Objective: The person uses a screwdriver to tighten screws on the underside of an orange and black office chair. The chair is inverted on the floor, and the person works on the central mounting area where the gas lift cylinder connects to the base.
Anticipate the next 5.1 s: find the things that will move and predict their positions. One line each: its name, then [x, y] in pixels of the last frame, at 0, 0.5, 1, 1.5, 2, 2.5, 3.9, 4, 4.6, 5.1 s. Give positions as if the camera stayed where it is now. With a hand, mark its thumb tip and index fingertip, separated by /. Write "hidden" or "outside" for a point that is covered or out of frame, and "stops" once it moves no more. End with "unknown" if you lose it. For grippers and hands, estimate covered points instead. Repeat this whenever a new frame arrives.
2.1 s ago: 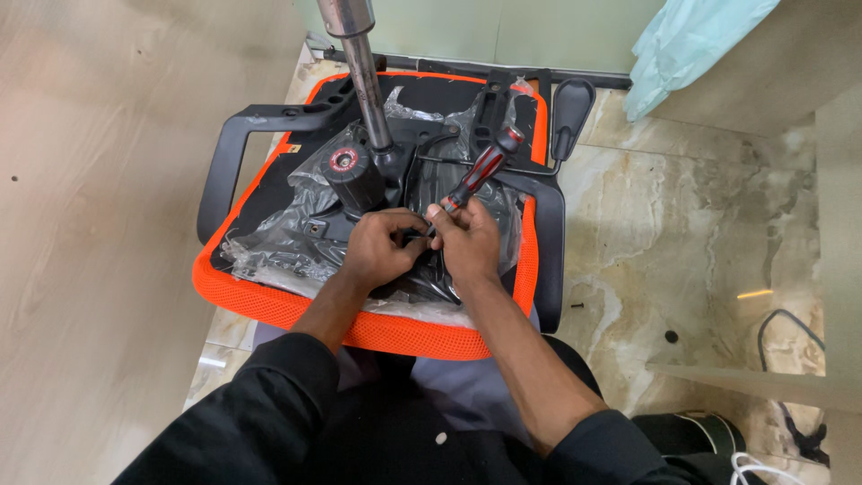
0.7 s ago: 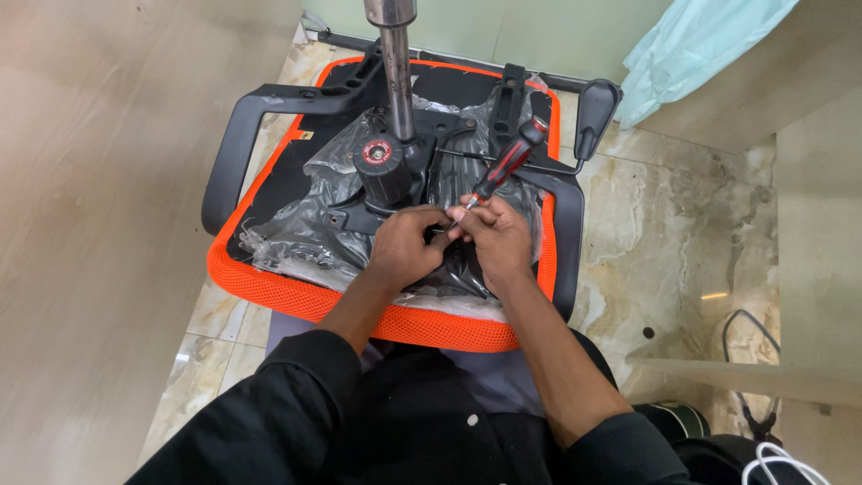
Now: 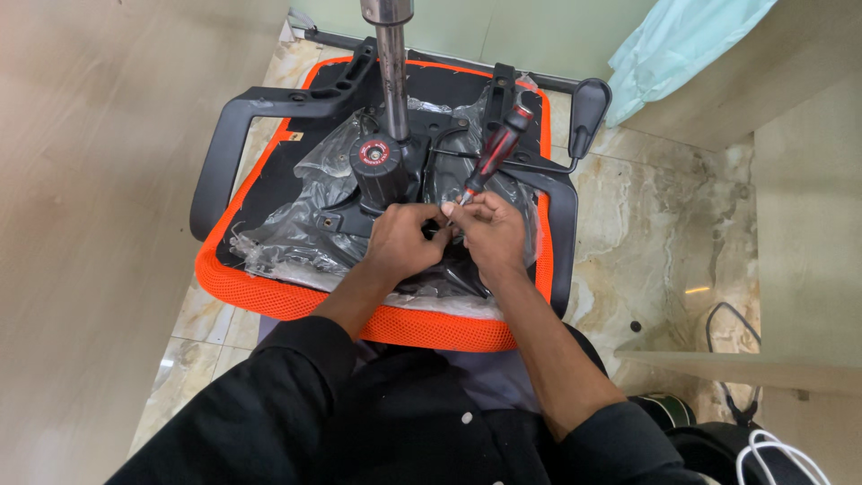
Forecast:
right hand: [446, 207]/[455, 209] [460, 201]/[458, 185] [452, 205]/[457, 193] [453, 204]/[455, 202] [459, 203]/[462, 190] [460, 200]/[465, 192] [460, 203]/[467, 196] [460, 203]/[465, 191] [459, 204]/[459, 193] [448, 207]/[452, 202]

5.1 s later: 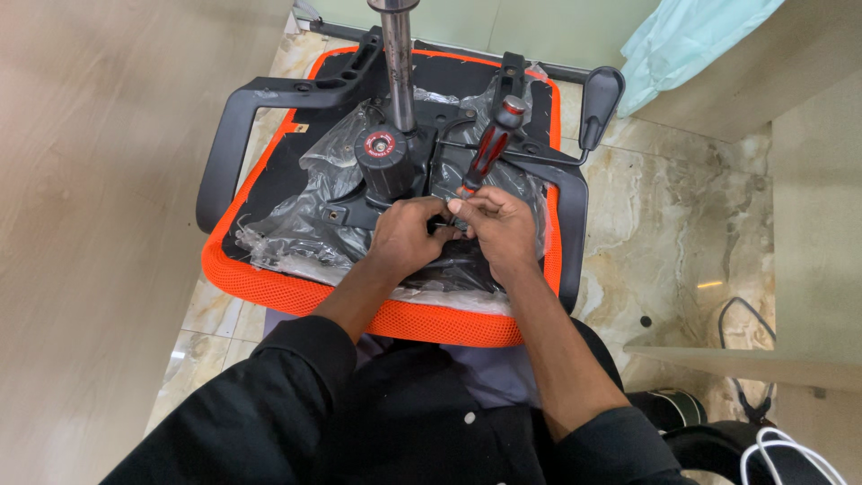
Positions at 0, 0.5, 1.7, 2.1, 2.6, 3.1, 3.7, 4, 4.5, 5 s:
red and black screwdriver: [480, 167] [480, 165] [473, 162] [478, 162] [482, 163] [443, 185] [474, 158] [466, 165] [492, 152] [509, 136]
orange and black office chair seat: [403, 182] [403, 182] [403, 182] [417, 178] [416, 175] [450, 165] [443, 175] [443, 175] [438, 174] [424, 192]
left hand: [459, 234]/[450, 216] [457, 229]/[453, 214] [444, 214]/[439, 210] [310, 185]/[258, 174] [273, 185]/[230, 165] [304, 201]/[265, 201] [293, 228]/[249, 221] [294, 226]/[250, 217] [293, 234]/[243, 224] [281, 254]/[238, 252]
right hand: [453, 204]/[457, 198] [461, 204]/[458, 188] [451, 200]/[460, 202] [460, 198]/[465, 193] [466, 200]/[470, 191] [461, 202]/[454, 195] [465, 199]/[453, 186] [459, 202]/[448, 191] [476, 197]/[467, 189] [492, 190]/[489, 180]

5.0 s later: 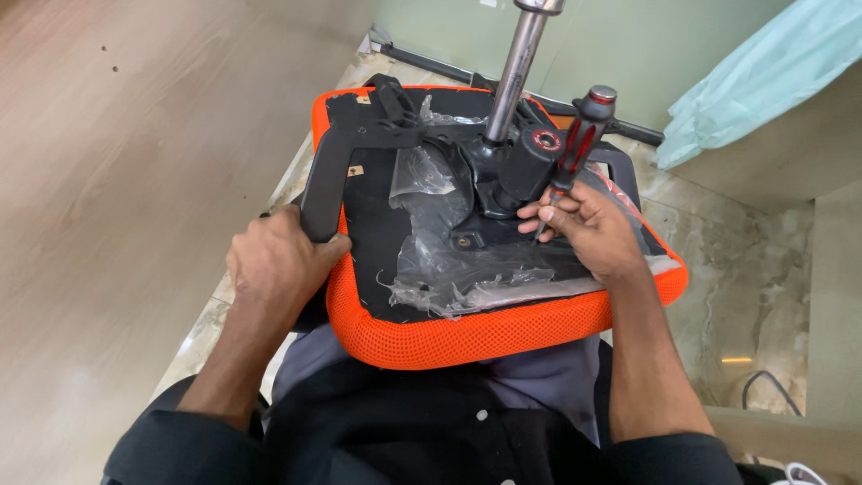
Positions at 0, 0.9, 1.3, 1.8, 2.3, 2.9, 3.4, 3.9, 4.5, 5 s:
red and black screwdriver: [568, 164] [572, 170] [575, 162] [526, 151] [507, 152] [502, 154] [498, 158] [497, 152] stops
orange and black office chair seat: [482, 206] [472, 210] [480, 213] [469, 212] [473, 204] [470, 191] [463, 192] [463, 192] [460, 188] [455, 187]
left hand: [343, 246]/[301, 240] [446, 220]/[451, 212] [465, 249]/[462, 221] [468, 237]/[462, 232] [466, 237]/[462, 230] [457, 235]/[456, 234] [463, 218]/[458, 206] [463, 215]/[470, 190] [467, 222]/[471, 195] [474, 223]/[472, 193]
right hand: [545, 212]/[543, 202] [546, 211]/[541, 207] [538, 196]/[532, 199] [498, 190]/[496, 191] [490, 203]/[486, 202] [477, 200]/[473, 198] [469, 201]/[474, 202] [468, 197]/[463, 198] stops

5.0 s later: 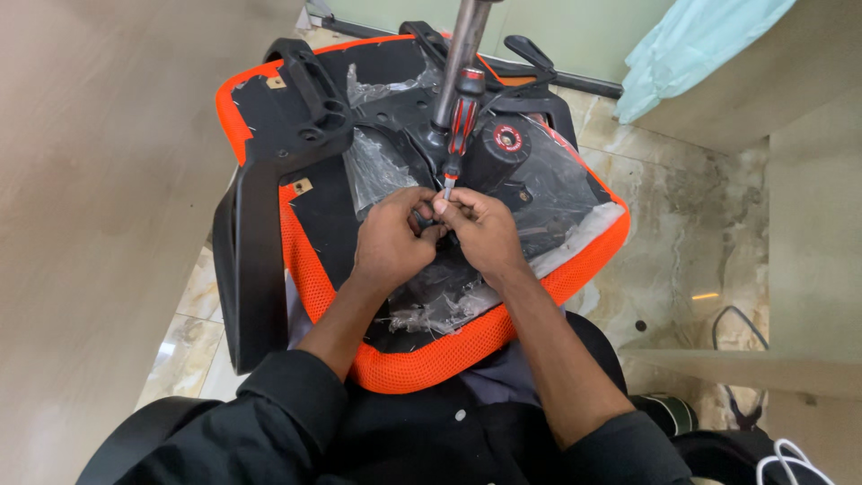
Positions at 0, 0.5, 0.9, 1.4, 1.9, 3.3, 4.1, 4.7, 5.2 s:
red and black screwdriver: [457, 150] [456, 155] [440, 156] [422, 148] [417, 149] [439, 156] [467, 159] [459, 163] [458, 164]
left hand: [444, 228]/[439, 197] [439, 200]/[440, 179] [443, 185]/[443, 184] [424, 166]/[436, 149] [420, 165]/[430, 159] [436, 183]/[444, 177] [445, 240]/[446, 226] [447, 244]/[438, 230] [452, 238]/[442, 219]
right hand: [438, 203]/[429, 204] [437, 203]/[435, 209] [436, 218]/[427, 209] [423, 217]/[419, 205] [419, 216]/[415, 203] [423, 219]/[429, 210] [456, 188]/[455, 187] [446, 201]/[450, 174] [441, 197]/[445, 172]

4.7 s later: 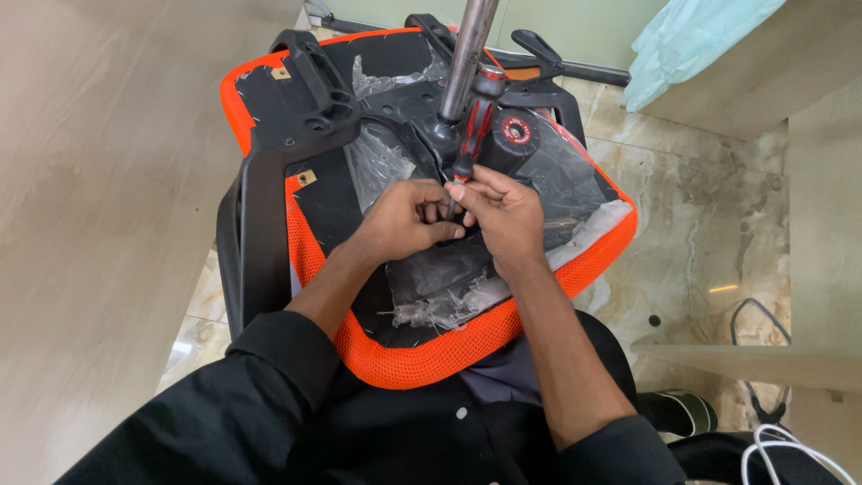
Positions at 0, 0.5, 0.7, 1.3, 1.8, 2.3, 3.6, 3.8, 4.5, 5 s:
left hand: [456, 234]/[446, 220] [461, 228]/[451, 209] [457, 220]/[455, 203] [451, 219]/[451, 209] [455, 222]/[450, 215] [445, 215]/[445, 209] [444, 223]/[448, 213] [445, 224]/[452, 210] [451, 224]/[449, 213] [452, 219]/[451, 193]
right hand: [455, 190]/[459, 164] [450, 187]/[454, 162] [444, 184]/[447, 162] [452, 190]/[449, 161] [457, 191]/[462, 155] [448, 187]/[456, 149] [473, 176]/[456, 160] [473, 173]/[456, 156] [456, 186]/[448, 171] [456, 189]/[446, 177]

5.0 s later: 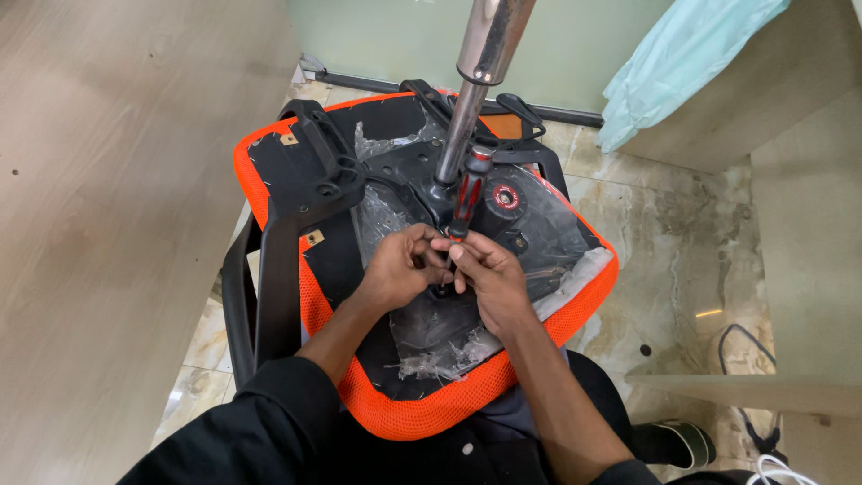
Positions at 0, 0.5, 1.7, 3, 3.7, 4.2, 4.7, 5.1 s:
red and black screwdriver: [462, 217] [464, 219] [460, 220] [438, 213] [438, 212] [433, 217] [430, 217] [438, 214]
left hand: [451, 274]/[449, 250] [455, 277]/[452, 253] [453, 278]/[447, 263] [444, 235]/[440, 219] [447, 240]/[443, 218] [441, 238]/[440, 222] [444, 244]/[441, 222] [436, 237]/[438, 218]
right hand: [453, 250]/[444, 238] [441, 254]/[446, 249] [449, 257]/[443, 246] [435, 268]/[431, 260] [437, 266]/[432, 258] [432, 270]/[431, 268] [436, 268]/[430, 263] [431, 267]/[431, 260]

